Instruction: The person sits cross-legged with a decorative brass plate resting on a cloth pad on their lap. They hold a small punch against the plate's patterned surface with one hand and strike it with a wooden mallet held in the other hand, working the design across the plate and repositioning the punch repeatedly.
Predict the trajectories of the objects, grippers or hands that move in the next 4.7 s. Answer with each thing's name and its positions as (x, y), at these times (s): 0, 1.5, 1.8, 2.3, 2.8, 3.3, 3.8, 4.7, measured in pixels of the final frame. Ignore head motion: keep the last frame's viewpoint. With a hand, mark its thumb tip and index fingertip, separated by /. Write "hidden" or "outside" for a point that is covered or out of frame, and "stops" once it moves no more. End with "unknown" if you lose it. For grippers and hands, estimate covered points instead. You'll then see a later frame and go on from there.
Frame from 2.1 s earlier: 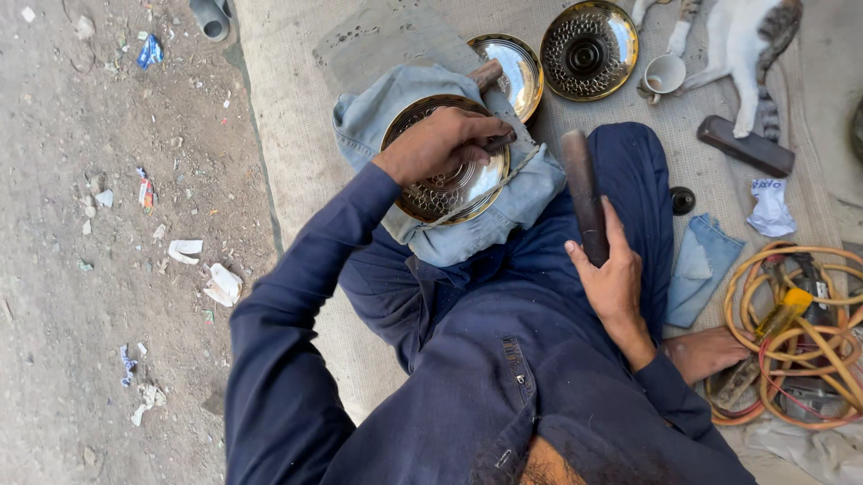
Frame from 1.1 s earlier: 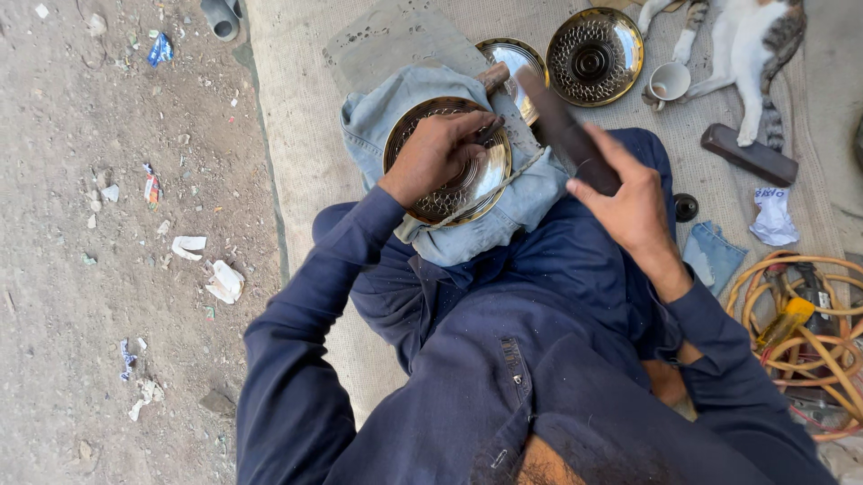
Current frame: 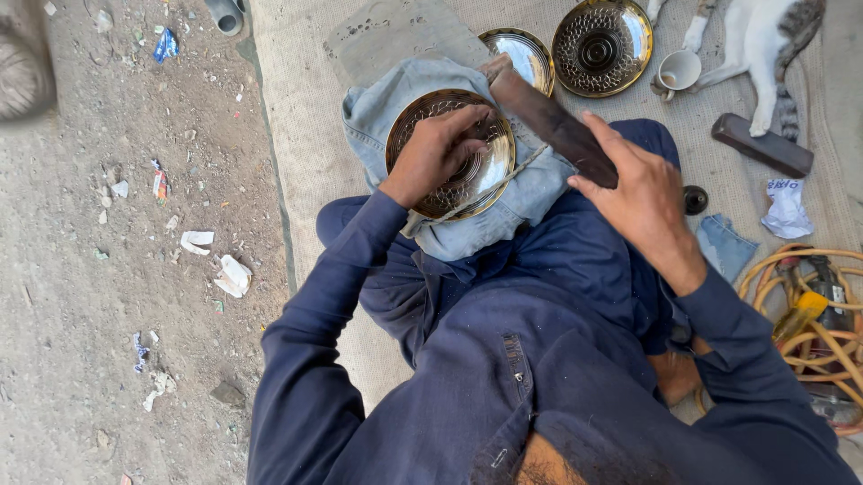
dark wooden mallet stick: (572, 139) (583, 223) (594, 180) (565, 135) (581, 163) (585, 184) (587, 244) (562, 160)
small metal punch: (476, 128) (504, 161) (494, 138) (450, 134) (481, 134) (499, 145) (506, 176) (424, 89)
left hand: (485, 148)/(489, 109) (489, 174)/(520, 150) (485, 158)/(502, 121) (470, 146)/(464, 109) (484, 157)/(490, 115) (492, 167)/(512, 129) (491, 184)/(525, 168) (442, 101)/(432, 87)
right hand: (567, 181)/(583, 106) (563, 252)/(595, 213) (567, 216)/(599, 172) (565, 179)/(567, 106) (564, 202)/(589, 138) (561, 227)/(596, 185) (568, 269)/(600, 228) (539, 192)/(563, 164)

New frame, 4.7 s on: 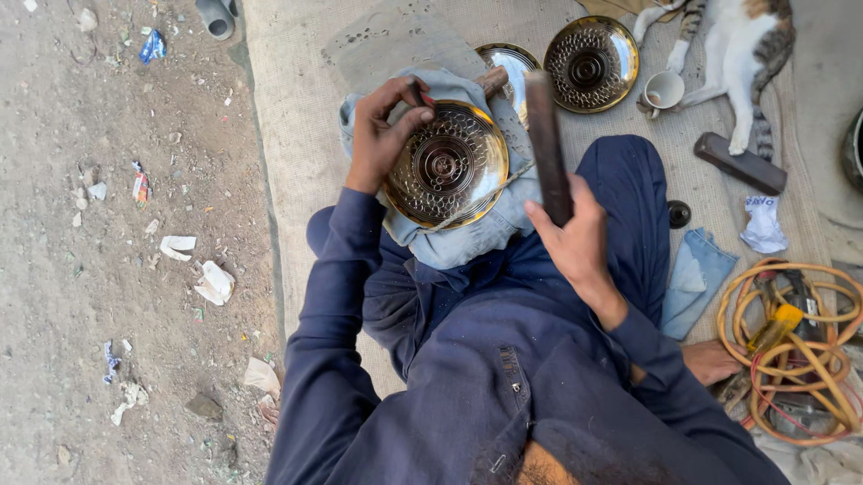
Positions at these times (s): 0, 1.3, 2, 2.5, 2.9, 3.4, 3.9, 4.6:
dark wooden mallet stick: (552, 172) (610, 206) (588, 157) (550, 103) (528, 113) (552, 122) (564, 160) (575, 225)
small metal punch: (418, 98) (489, 137) (492, 136) (444, 130) (445, 128) (460, 135) (472, 136) (498, 166)
left hand: (436, 111)/(426, 97) (483, 160)/(497, 122) (485, 155)/(501, 120) (461, 145)/(450, 110) (460, 142)/(444, 110) (473, 152)/(466, 116) (479, 155)/(486, 114) (485, 177)/(513, 156)
right hand: (529, 204)/(552, 176) (589, 226)/(624, 187) (574, 191)/(604, 140) (549, 145)/(554, 65) (541, 151)/(520, 85) (557, 165)/(557, 91) (575, 209)/(579, 144) (556, 255)/(594, 210)

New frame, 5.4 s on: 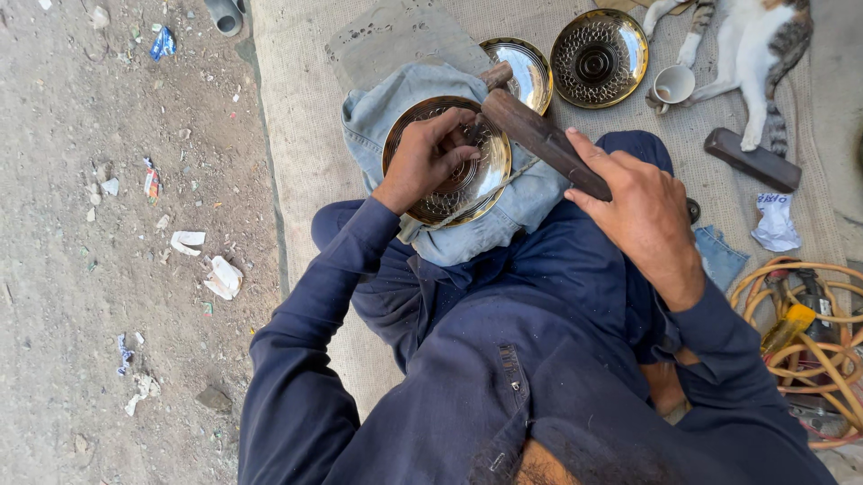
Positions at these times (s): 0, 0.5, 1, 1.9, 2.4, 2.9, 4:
dark wooden mallet stick: (562, 155) (589, 154) (627, 214) (675, 178) (677, 176) (678, 184) (681, 193)
small metal punch: (471, 133) (480, 138) (370, 133) (374, 177) (379, 181) (375, 193) (350, 194)
left hand: (477, 155)/(475, 117) (482, 160)/(487, 122) (391, 130)/(372, 97) (384, 170)/(371, 148) (393, 174)/(383, 153) (383, 192)/(371, 171) (360, 186)/(342, 172)
right hand: (571, 202)/(574, 134) (569, 203)/(614, 134) (600, 227)/(645, 183) (642, 177)/(658, 186) (642, 178)/(665, 186) (648, 185)/(674, 190) (655, 198)/(690, 190)

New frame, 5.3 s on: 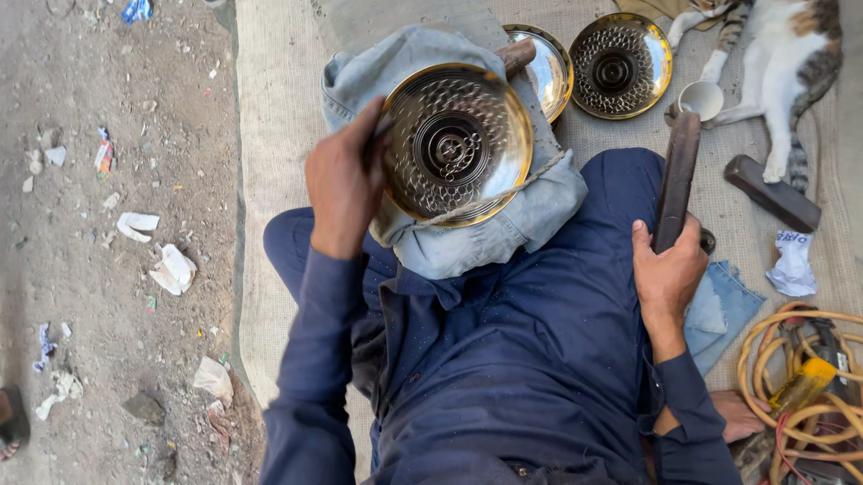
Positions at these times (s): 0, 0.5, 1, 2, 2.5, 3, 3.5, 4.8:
dark wooden mallet stick: (673, 209) (668, 213) (670, 208) (670, 197) (604, 97) (614, 79) (648, 143) (616, 105)
small metal punch: (378, 139) (331, 108) (352, 147) (445, 120) (439, 117) (467, 100) (508, 114) (469, 106)
left hand: (386, 135)/(379, 102) (342, 118)/(335, 87) (377, 154)/(356, 133) (468, 128)/(434, 97) (467, 122)/(432, 100) (489, 123)/(462, 78) (512, 143)/(517, 88) (480, 127)/(464, 83)
right hand: (638, 222)/(675, 210) (633, 230)/(670, 217) (636, 226)/(673, 212) (638, 209)/(667, 186) (590, 122)/(541, 49) (601, 131)/(590, 41) (637, 190)/(651, 111) (610, 150)/(588, 70)

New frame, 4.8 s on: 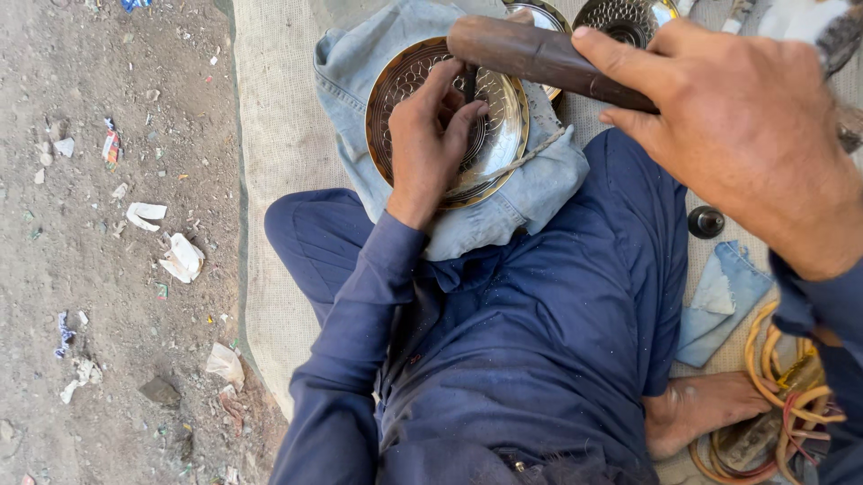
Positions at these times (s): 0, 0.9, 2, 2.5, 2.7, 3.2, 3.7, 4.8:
dark wooden mallet stick: (620, 78) (601, 65) (638, 214) (626, 155) (627, 130) (615, 67) (585, 78) (619, 234)
small metal punch: (469, 85) (438, 104) (529, 138) (500, 103) (504, 97) (454, 92) (438, 105) (523, 147)
left hand: (481, 106)/(463, 61) (467, 111)/(430, 79) (512, 159)/(549, 122) (503, 128)/(515, 69) (504, 127)/(513, 73) (467, 117)/(449, 72) (461, 121)/(431, 85) (506, 167)/(539, 130)
right hand: (614, 127)/(590, 41) (590, 105)/(562, 23) (615, 232)/(659, 178) (616, 198)/(633, 124) (603, 168)/(616, 92) (594, 113)/(573, 34) (571, 118)/(546, 46) (590, 259)/(639, 209)

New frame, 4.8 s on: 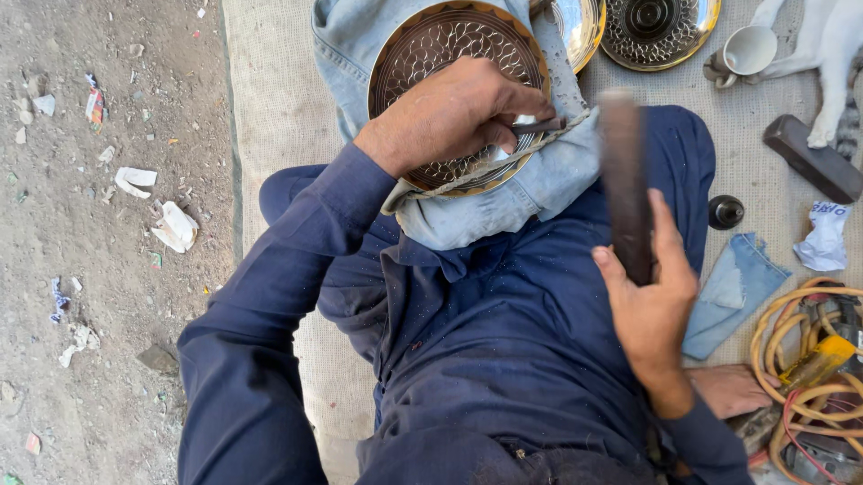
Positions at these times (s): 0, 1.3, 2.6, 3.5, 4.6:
dark wooden mallet stick: (630, 222) (640, 61) (606, 244) (594, 209) (619, 102)
small metal punch: (535, 127) (458, 75) (526, 142) (516, 118) (452, 82)
left hand: (516, 148)/(555, 109) (470, 102)/(453, 54) (510, 155)/(548, 128) (506, 132)/(541, 97) (467, 103)/(454, 51)
right hand: (597, 247)/(654, 197) (618, 111)/(614, 16) (559, 281)/(611, 239) (564, 244)/(607, 184) (619, 153)/(618, 52)

